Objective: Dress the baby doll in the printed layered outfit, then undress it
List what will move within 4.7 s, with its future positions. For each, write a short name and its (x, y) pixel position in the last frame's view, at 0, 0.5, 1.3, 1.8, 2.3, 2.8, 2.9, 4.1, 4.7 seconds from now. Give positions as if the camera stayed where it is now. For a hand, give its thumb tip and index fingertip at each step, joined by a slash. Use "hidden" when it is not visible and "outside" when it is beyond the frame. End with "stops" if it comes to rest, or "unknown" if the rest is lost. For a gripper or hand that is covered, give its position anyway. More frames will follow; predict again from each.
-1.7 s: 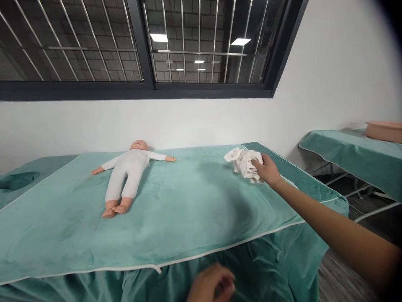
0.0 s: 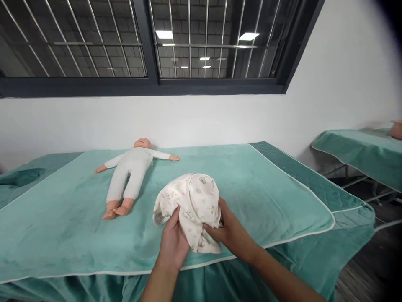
white printed baby shirt: (187, 208) (184, 207) (194, 207) (200, 205) (200, 206) (200, 203) (200, 199) (201, 196) (200, 201)
crumpled printed baby pants: (202, 214) (208, 217) (259, 201) (260, 211) (279, 197) (266, 199) (272, 198) stops
left hand: (182, 204)/(187, 196) (171, 198)/(178, 191) (153, 200)/(141, 191) (179, 192)/(185, 190) (181, 202)/(183, 199) (181, 190)/(183, 192) (184, 184)/(185, 186) (155, 164)/(154, 161) (188, 181)/(182, 177)
right hand: (205, 226)/(208, 193) (218, 199)/(214, 196) (257, 187)/(256, 181) (258, 209)/(257, 205) (276, 194)/(272, 194) (267, 205)/(256, 190) (251, 194)/(245, 178) (241, 161)/(232, 161) (203, 182)/(208, 172)

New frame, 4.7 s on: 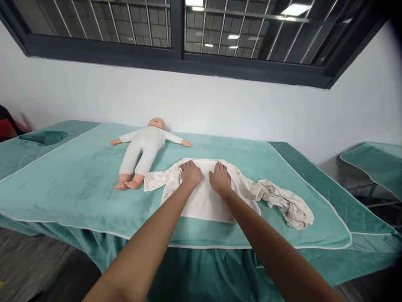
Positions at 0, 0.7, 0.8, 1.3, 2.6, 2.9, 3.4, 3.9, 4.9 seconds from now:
white printed baby shirt: (206, 190) (208, 173) stops
left hand: (197, 168)/(191, 163) (199, 156)/(192, 152) (199, 156)/(192, 152) (198, 155)/(191, 150) (209, 173)/(204, 165) (207, 174)/(203, 166) (204, 176)/(201, 167) (202, 166)/(200, 158) (203, 162)/(199, 156)
right hand: (212, 171)/(218, 163) (213, 160)/(219, 155) (213, 160)/(219, 154) (213, 159)/(219, 152) (210, 165)/(215, 159) (211, 168)/(217, 162) (216, 173)/(218, 165) (205, 160)/(204, 156) (210, 167)/(214, 160)

